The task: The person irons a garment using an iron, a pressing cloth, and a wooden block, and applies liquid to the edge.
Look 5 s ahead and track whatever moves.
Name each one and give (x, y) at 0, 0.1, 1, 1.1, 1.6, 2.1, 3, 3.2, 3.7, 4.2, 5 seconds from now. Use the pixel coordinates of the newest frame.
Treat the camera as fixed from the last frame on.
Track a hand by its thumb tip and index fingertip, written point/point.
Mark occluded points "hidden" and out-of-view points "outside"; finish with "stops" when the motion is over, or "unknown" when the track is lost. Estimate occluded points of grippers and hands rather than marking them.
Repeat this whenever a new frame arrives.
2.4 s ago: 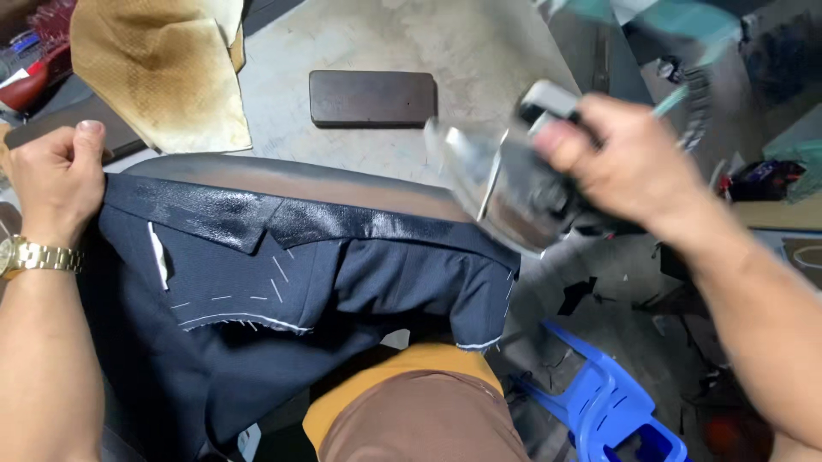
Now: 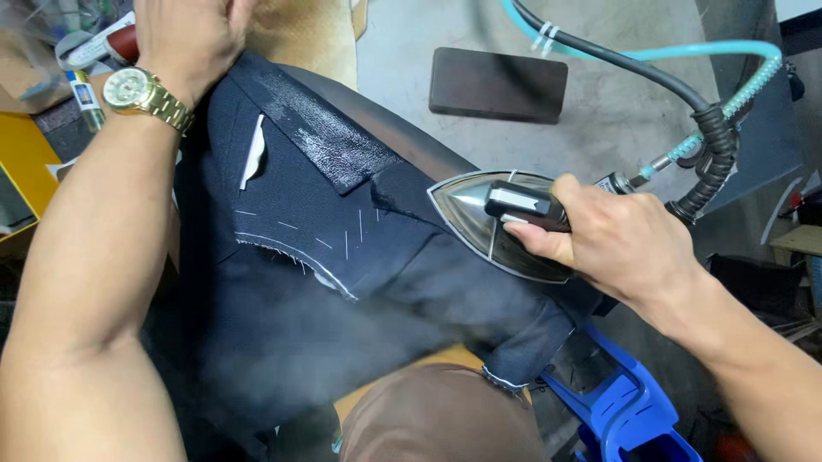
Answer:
steam iron: (527, 225) (508, 215) (353, 150) (414, 174) (610, 252) (617, 209) (629, 122) stops
navy suit jacket: hidden (336, 273) (326, 279) (330, 276) (331, 265) (326, 267) (354, 271) (341, 288) (350, 268) (348, 273) (344, 289)
scorched pressing cloth: (302, 36) (302, 36) (302, 36) (302, 36) (302, 36) (302, 36) (302, 36) (302, 36) (302, 36) (302, 36) outside
right hand: (520, 237)/(578, 210) (494, 223)/(557, 199) (280, 130)/(352, 92) (367, 169)/(433, 136) (645, 234)/(680, 236) unknown

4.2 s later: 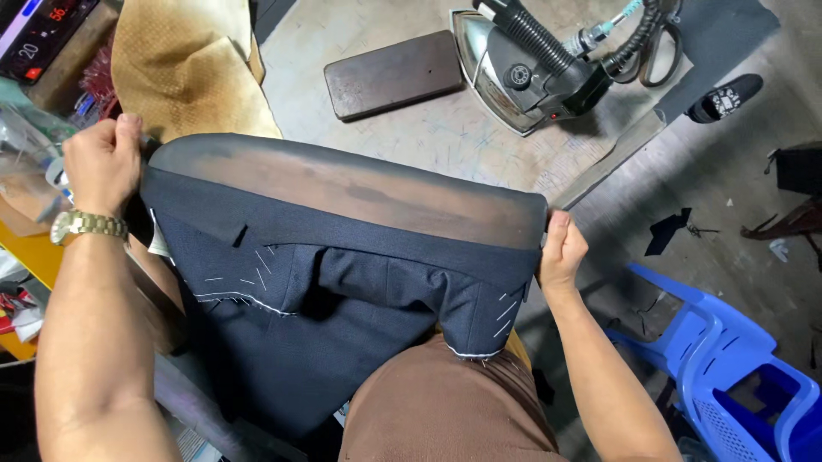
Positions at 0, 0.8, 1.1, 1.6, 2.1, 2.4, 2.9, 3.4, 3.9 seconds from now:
steam iron: (529, 71) (529, 71) (529, 71) (529, 71) (529, 71) (529, 71) (529, 71) (605, 110) (483, 269)
navy suit jacket: (315, 295) (315, 310) (315, 310) (315, 310) (315, 310) (315, 310) (315, 310) (316, 316) (313, 299)
scorched pressing cloth: (190, 71) (195, 61) (226, 84) (287, 90) (358, 107) (441, 218) (412, 225) (390, 220) (390, 220)
left hand: (131, 116)/(127, 153) (226, 75)/(219, 68) (212, 27)/(220, 6) (161, 31)/(195, 16) unknown
right hand: (562, 221)/(547, 222) (441, 128)/(434, 133) (286, 90)/(288, 61) (337, 139)/(373, 152) (538, 170)/(512, 162) (578, 315)/(573, 300) (545, 126)/(547, 102) (577, 72)/(607, 94) (460, 296)/(509, 279)

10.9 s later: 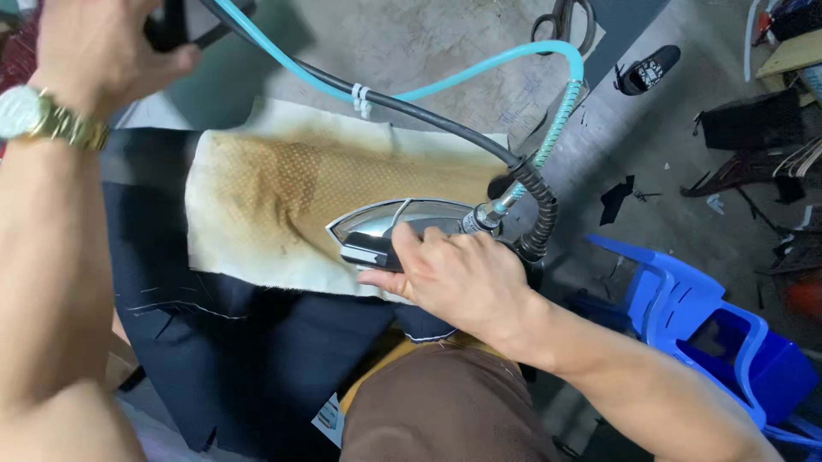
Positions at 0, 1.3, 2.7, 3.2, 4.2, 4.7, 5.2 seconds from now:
steam iron: (405, 244) (435, 58) (419, 22) (419, 22) (419, 22) (426, 19) outside
dark wooden block: hidden (421, 253) (393, 250) (398, 245) (515, 122) (505, 121) (505, 121)
dark wooden block: hidden (46, 368) (46, 368) outside (431, 252) (424, 247) (424, 249)
right hand: (360, 285)/(417, 237) (398, 17)/(438, 20) (382, 277)/(394, 239) (381, 281)/(390, 243) (490, 151)/(504, 128) (479, 22)/(477, 10) (402, 11)/outside

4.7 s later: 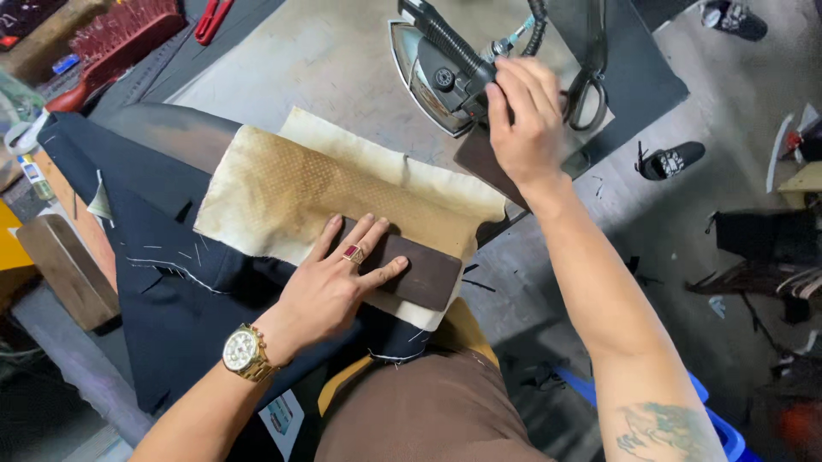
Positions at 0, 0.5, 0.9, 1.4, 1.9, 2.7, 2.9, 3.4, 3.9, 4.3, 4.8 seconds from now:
steam iron: (450, 71) (408, 26) (412, 73) stops
navy suit jacket: (231, 295) (231, 295) (231, 295) (231, 295) (231, 295) (231, 295) (231, 295) (231, 295) (281, 298) (269, 294) (278, 286)
scorched pressing cloth: (340, 205) (340, 205) (340, 205) (340, 205) (340, 205) (351, 201) (340, 159) (297, 76) stops
dark wooden block: (401, 266) (402, 269) (400, 268) (381, 260) (431, 225) (370, 252) (397, 167) (401, 154) stops
left hand: (354, 281)/(407, 256) (385, 298)/(400, 263) (380, 294)/(391, 259) (325, 238)/(338, 218) (302, 193)/(305, 174) (293, 147)/(285, 148) (281, 79)/(275, 93) (126, 103)/(132, 93) (190, 166)/(194, 148) (86, 129)/(102, 129) (111, 74)/(92, 112)
right hand: (492, 83)/(493, 73) (434, 60)/(421, 29) (398, 179)/(392, 160) (354, 283)/(365, 252) (398, 249)/(419, 225) (350, 275)/(356, 247) (379, 202)/(385, 167) (449, 185)/(455, 162) (525, 244)/(503, 257) (462, 243)/(471, 233) (492, 231)/(476, 253)

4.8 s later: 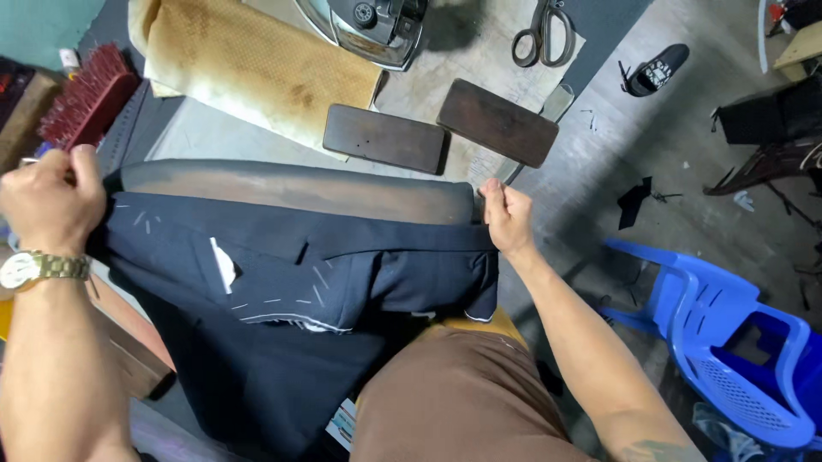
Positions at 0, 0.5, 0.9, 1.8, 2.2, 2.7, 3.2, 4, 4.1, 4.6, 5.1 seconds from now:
steam iron: (370, 23) (370, 23) (370, 23) (370, 23) (370, 23) (370, 23) (370, 23) (370, 23) (370, 23) (370, 23) (339, 14)
navy suit jacket: (302, 302) (303, 304) (294, 302) (293, 303) (301, 315) (301, 315) (301, 315) (301, 315) (301, 315) (283, 330) (295, 328)
scorched pressing cloth: (257, 71) (257, 71) (257, 71) (257, 71) (257, 71) (225, 17) (278, 51) (335, 228) (325, 226) (296, 209) (296, 209)
left hand: (80, 145)/(75, 187) (84, 134)/(78, 173) (77, 128)/(72, 173) (284, 192)/(279, 152) (277, 147)/(274, 140) (285, 85)/(278, 87) (230, 94)/(226, 92) (199, 198)/(188, 203) (155, 161)/(147, 166) (131, 155)/(115, 174) (133, 160)/(113, 183)
right hand: (491, 184)/(483, 211) (486, 179)/(466, 191) (439, 224)/(438, 212) (488, 184)/(471, 209) (499, 176)/(483, 198) (325, 118)/(334, 94) (423, 45)/(398, 40) (363, 278)/(354, 235) (361, 284)/(354, 239) (375, 56)/(368, 26) outside

